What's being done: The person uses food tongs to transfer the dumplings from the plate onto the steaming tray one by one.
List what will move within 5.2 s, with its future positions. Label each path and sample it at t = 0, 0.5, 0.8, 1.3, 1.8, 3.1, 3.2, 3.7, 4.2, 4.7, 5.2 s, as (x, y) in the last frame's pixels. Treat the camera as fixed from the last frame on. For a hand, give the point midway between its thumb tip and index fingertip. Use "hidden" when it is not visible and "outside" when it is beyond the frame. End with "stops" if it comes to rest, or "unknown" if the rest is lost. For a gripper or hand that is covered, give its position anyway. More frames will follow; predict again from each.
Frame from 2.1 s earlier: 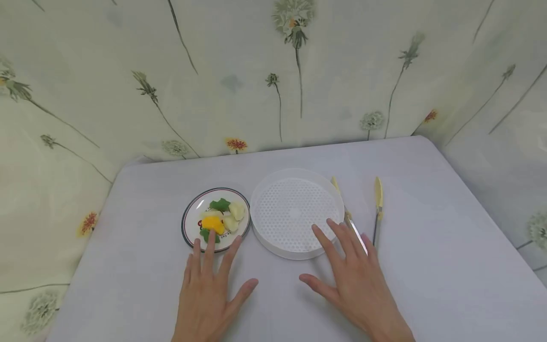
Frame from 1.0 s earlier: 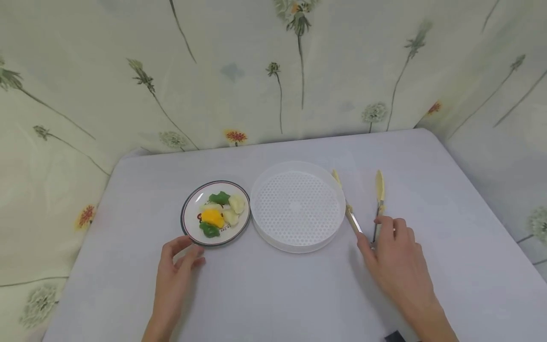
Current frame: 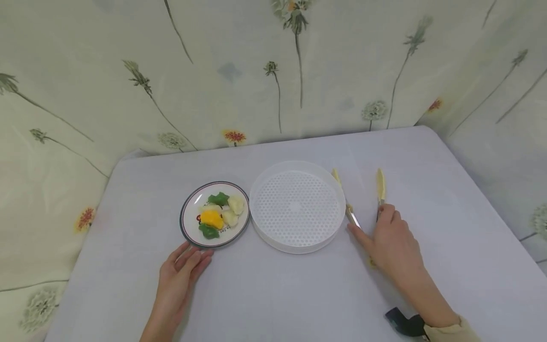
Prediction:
yellow-tipped metal tongs: (366, 211) (367, 211) (369, 207) (377, 197) (346, 192) (276, 220) (272, 224) (256, 230) (250, 230) (251, 232) (263, 230)
right hand: (374, 219) (373, 222) (377, 220) (381, 208) (363, 195) (293, 224) (289, 227) (278, 235) (273, 234) (274, 234) (285, 234)

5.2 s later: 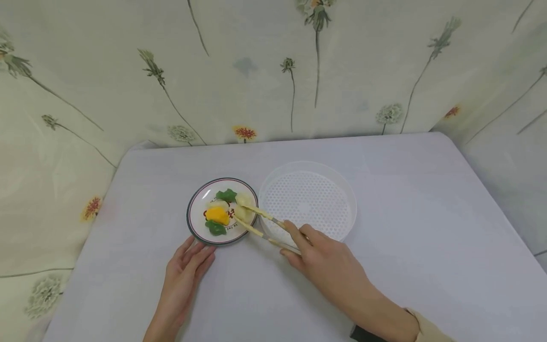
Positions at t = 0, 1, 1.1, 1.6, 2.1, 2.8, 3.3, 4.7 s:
yellow-tipped metal tongs: (273, 232) (303, 222) (299, 221) (281, 222) (268, 220) (259, 213) (261, 214) (319, 221)
white dumpling: (240, 213) (268, 209) stops
white dumpling: (244, 200) (244, 200) (244, 200) (244, 200) (244, 200) (245, 201) (244, 204) (288, 200)
right hand: (295, 237) (319, 226) (317, 227) (300, 227) (285, 223) (280, 217) (280, 216) (331, 223)

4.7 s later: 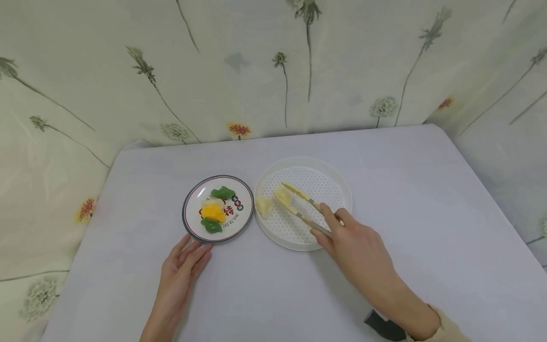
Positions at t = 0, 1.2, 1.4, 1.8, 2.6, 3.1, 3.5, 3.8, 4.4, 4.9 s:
yellow-tipped metal tongs: (314, 216) (270, 223) (259, 231) (248, 236) (248, 239) (249, 238) (251, 235) (271, 221) (314, 219) (311, 217)
green dumpling: (211, 225) (211, 225) (211, 225) (211, 225) (211, 225) (211, 225) (210, 221) (228, 204) (271, 194) (275, 199)
right hand: (325, 218) (290, 229) (279, 236) (266, 240) (266, 242) (268, 242) (273, 239) (291, 228) (331, 226) (328, 224)

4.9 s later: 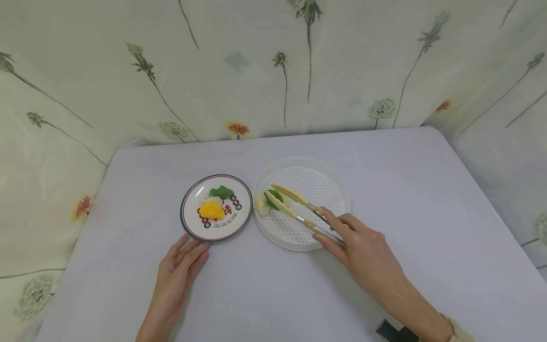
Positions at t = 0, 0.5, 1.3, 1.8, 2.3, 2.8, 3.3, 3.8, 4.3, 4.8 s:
yellow-tipped metal tongs: (310, 217) (301, 217) (257, 226) (244, 228) (240, 227) (241, 227) (275, 219) (307, 212) (324, 208) (312, 210)
yellow dumpling: (211, 211) (211, 211) (211, 211) (211, 211) (209, 215) (209, 215) (236, 199) (269, 188) (296, 191) (296, 191)
right hand: (327, 223) (318, 222) (274, 230) (262, 229) (259, 228) (260, 229) (290, 223) (321, 219) (338, 215) (326, 217)

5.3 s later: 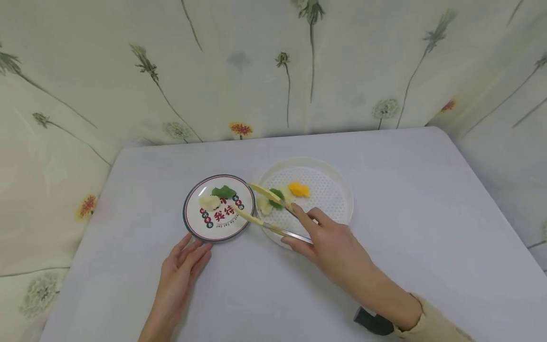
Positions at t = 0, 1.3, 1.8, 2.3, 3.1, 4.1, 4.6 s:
yellow-tipped metal tongs: (282, 219) (231, 215) (233, 216) (238, 215) (305, 202) (291, 202) (256, 203)
white dumpling: (209, 202) (209, 202) (207, 208) (209, 205) (278, 184) (286, 175) (286, 175)
right hand: (297, 224) (249, 216) (249, 216) (254, 216) (321, 209) (306, 206) (273, 206)

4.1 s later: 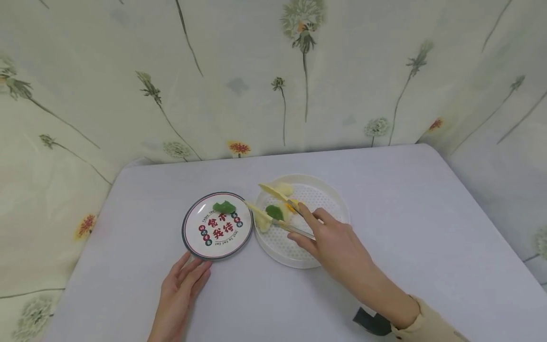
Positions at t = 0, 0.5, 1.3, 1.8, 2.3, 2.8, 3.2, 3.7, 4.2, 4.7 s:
yellow-tipped metal tongs: (288, 216) (254, 218) (245, 218) (248, 213) (277, 211) (303, 213) (308, 215) (310, 216) (298, 225) (260, 248)
green dumpling: (224, 207) (224, 207) (222, 207) (227, 202) (249, 193) (278, 194) (283, 200) stops
right hand: (303, 220) (271, 220) (261, 219) (267, 217) (292, 215) (317, 217) (322, 219) (324, 221) (313, 230) (277, 251)

